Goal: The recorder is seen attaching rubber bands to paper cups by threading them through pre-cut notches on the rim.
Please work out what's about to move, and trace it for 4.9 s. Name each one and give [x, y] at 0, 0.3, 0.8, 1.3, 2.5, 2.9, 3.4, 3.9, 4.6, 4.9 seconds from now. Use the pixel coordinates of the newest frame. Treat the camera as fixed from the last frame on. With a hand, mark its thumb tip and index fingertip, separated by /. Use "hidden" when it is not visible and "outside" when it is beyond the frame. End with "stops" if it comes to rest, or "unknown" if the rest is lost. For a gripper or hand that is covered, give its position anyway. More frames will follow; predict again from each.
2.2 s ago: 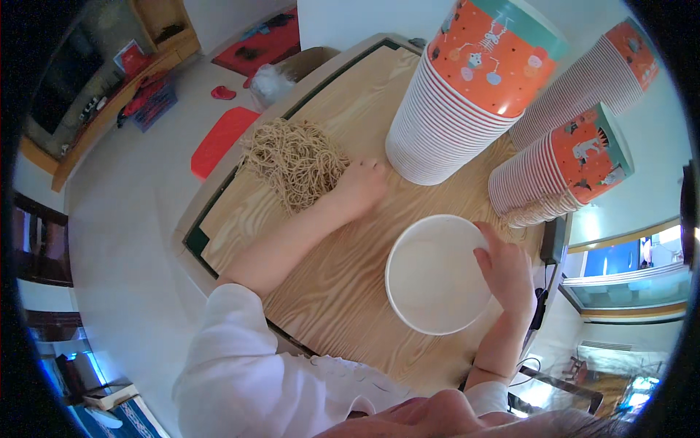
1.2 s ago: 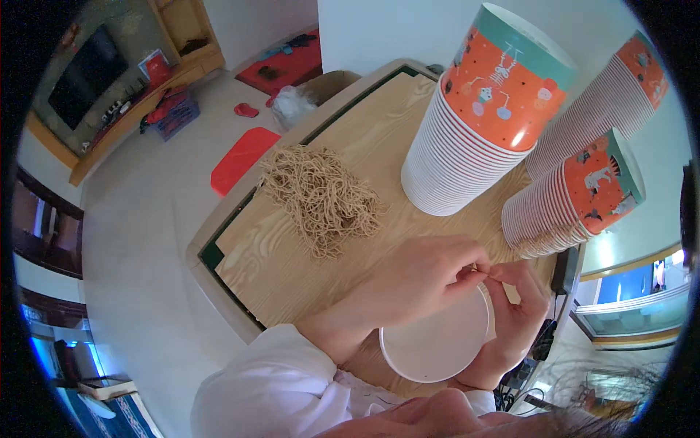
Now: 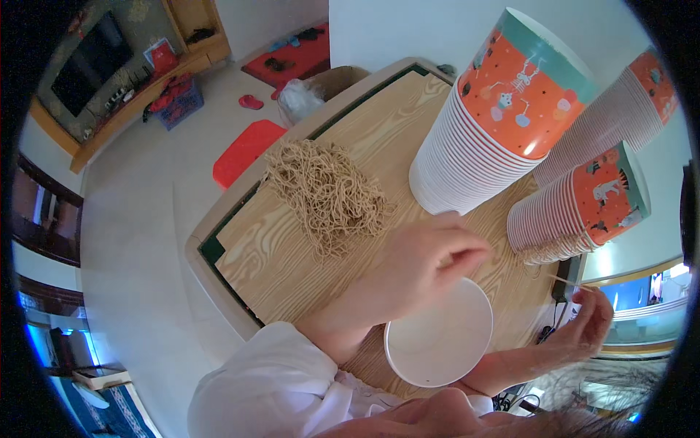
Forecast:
orange paper cup with white interior: [439, 332] [439, 332] [439, 332] [439, 332] [447, 299] [453, 288] [428, 250] [423, 252] [424, 248] [424, 255]
piece of tan string: [560, 279] [536, 276] [493, 270] [490, 269] [472, 255] [457, 226] [456, 199] [454, 200] [453, 197] [456, 203]
left hand: [474, 272]/[481, 253] [492, 298]/[511, 244] [476, 269]/[476, 259] [482, 275]/[482, 266] [462, 261]/[465, 253] [467, 252]/[469, 244] [478, 250]/[483, 243] [479, 251]/[480, 243] [483, 252]/[486, 241] [476, 249]/[480, 239]
right hand: [585, 295]/[584, 294] [493, 286]/[503, 279] [496, 280]/[506, 273] [491, 276]/[500, 272] [491, 271]/[494, 262] [496, 265]/[501, 258] [494, 260]/[500, 250] [493, 262]/[500, 253] [500, 251]/[504, 234] [491, 250]/[495, 235]

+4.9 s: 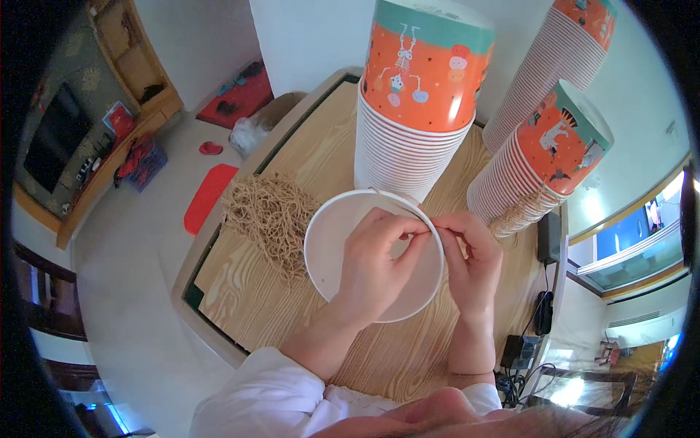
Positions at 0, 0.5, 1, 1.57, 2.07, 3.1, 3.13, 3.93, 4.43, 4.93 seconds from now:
orange paper cup with white interior: [366, 255] [361, 264] [366, 260] [376, 251] [364, 324] [398, 342] [399, 342] [410, 338] stops
piece of tan string: [388, 197] [385, 207] [391, 207] [416, 249] [402, 272] [428, 284] [429, 284] [439, 280] stops
left hand: [422, 237]/[422, 226] [418, 241]/[416, 234] [419, 242]/[417, 235] [399, 242]/[398, 232] [406, 258]/[403, 254] [416, 287]/[430, 281] [418, 287]/[432, 281] [429, 280]/[452, 275] [437, 277]/[448, 281] [438, 277]/[443, 277]
right hand: [440, 233]/[438, 217] [434, 238]/[427, 224] [434, 237]/[432, 229] [438, 235]/[438, 231] [435, 250]/[434, 248] [427, 255]/[426, 249] [430, 256]/[429, 250] [448, 283]/[451, 277] [448, 278]/[456, 275] [447, 278]/[450, 265]

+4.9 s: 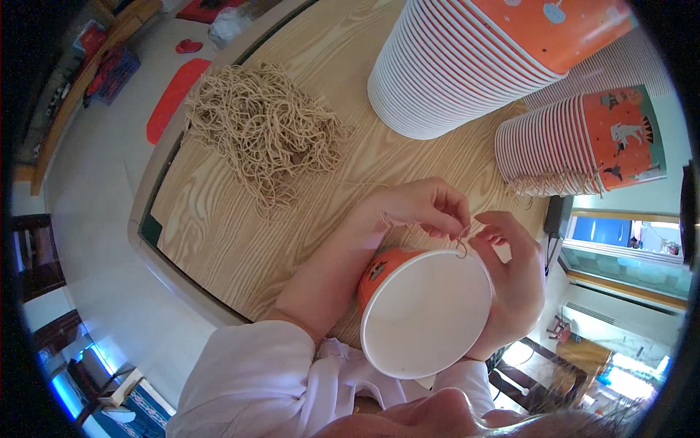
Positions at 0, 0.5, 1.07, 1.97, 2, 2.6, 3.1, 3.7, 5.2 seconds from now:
piece of tan string: [463, 242] [459, 237] [466, 237] [467, 239] [467, 239] [469, 231] [473, 226] stops
left hand: [461, 234]/[464, 233] [458, 218]/[459, 221] [451, 209]/[453, 210] [457, 225]/[464, 220] [460, 225]/[467, 219] [457, 224]/[455, 218] [458, 214]/[466, 215] [451, 231]/[455, 226] [459, 213]/[460, 210]
right hand: [475, 240]/[482, 225] [474, 258]/[459, 245] [489, 250]/[481, 237] [474, 250]/[475, 242] [473, 249]/[475, 242] [475, 242]/[479, 229] [482, 234]/[484, 227] [484, 240]/[487, 231] [471, 225]/[471, 213]

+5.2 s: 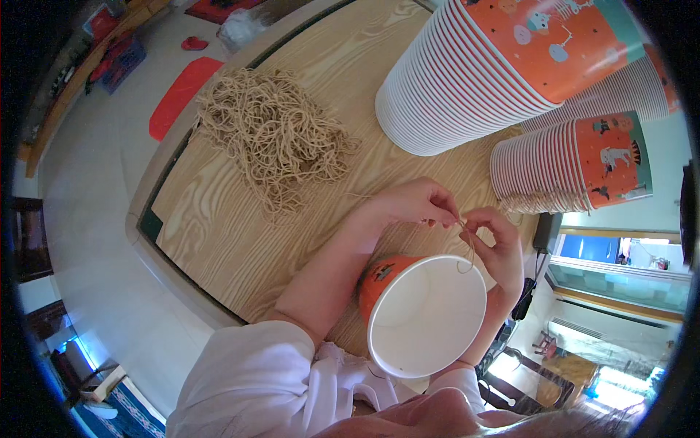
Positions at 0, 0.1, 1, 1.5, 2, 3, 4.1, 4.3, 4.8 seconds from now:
orange paper cup with white interior: [424, 314] [424, 314] [424, 314] [422, 314] [422, 315] [420, 321] [454, 278] [462, 282] [410, 285]
piece of tan string: [467, 239] [466, 239] [456, 240] [457, 233] [462, 251] [459, 246] [455, 189] [485, 208] [465, 284]
left hand: [453, 226]/[454, 224] [453, 223]/[454, 221] [455, 219]/[456, 218] [450, 212]/[450, 211] [452, 251]/[461, 243] [457, 234]/[459, 231] [435, 164]/[446, 163] [439, 178]/[460, 168] [450, 229]/[483, 193]
right hand: [464, 237]/[465, 226] [463, 235]/[466, 223] [454, 235]/[453, 221] [464, 254]/[457, 247] [467, 249]/[465, 238] [462, 264]/[460, 253] [504, 252]/[502, 230] [515, 265]/[520, 234] [487, 288]/[492, 270]

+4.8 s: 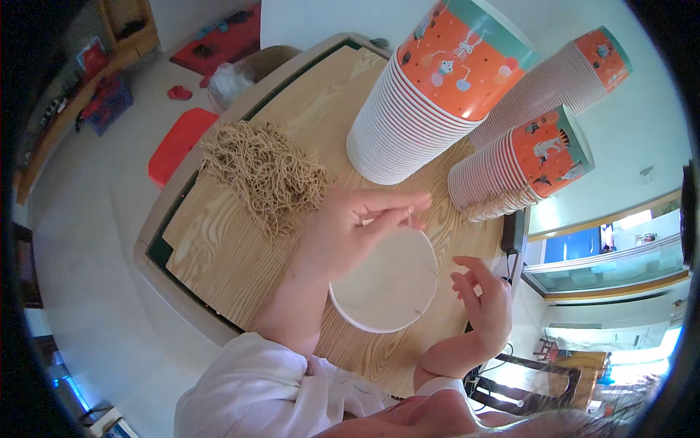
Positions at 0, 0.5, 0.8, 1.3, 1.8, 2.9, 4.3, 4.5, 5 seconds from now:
orange paper cup with white interior: [384, 278] [384, 278] [384, 278] [401, 258] [410, 281] [410, 281] [393, 271] stops
piece of tan string: [423, 257] [436, 254] [440, 265] [384, 238] [395, 295] [400, 297] [372, 308] stops
left hand: [404, 219]/[425, 192] [430, 252]/[427, 243] [421, 251]/[423, 240] [383, 218]/[383, 205] [426, 250]/[424, 238] [427, 249]/[430, 238] [418, 240]/[416, 232] [418, 238]/[417, 231] [420, 236]/[422, 229]
right hand: [456, 279]/[458, 264] [429, 256]/[442, 236] [459, 244]/[466, 239] [447, 252]/[453, 237] [430, 252]/[443, 236] [446, 254]/[459, 246] [437, 244]/[440, 236] stops

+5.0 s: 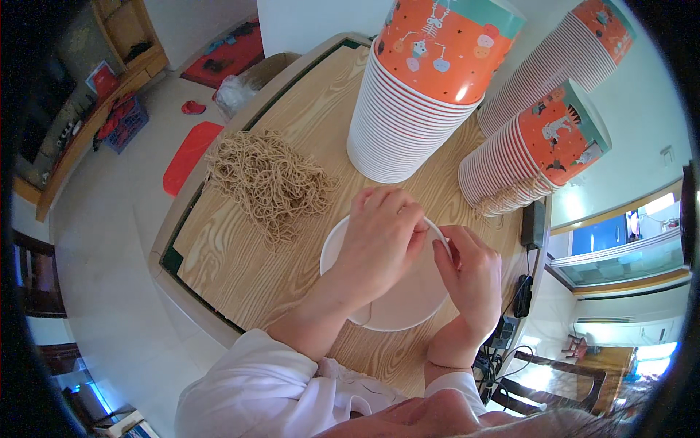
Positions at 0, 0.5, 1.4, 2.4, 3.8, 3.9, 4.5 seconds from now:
orange paper cup with white interior: [388, 274] [389, 274] [382, 266] [378, 261] [391, 309] stops
piece of tan string: [370, 313] [370, 313] [359, 311] hidden [397, 295] stops
left hand: [417, 235]/[415, 228] [418, 237]/[417, 229] [418, 232]/[415, 227] [412, 234]/[406, 218] [377, 239]/[380, 244] [376, 239]/[378, 246] [399, 255]/[383, 245]
right hand: [441, 244]/[444, 232] [441, 244]/[444, 233] [437, 232]/[431, 216] [440, 213]/[444, 209] [412, 243]/[406, 234] [412, 243]/[406, 235] [419, 239]/[421, 234]

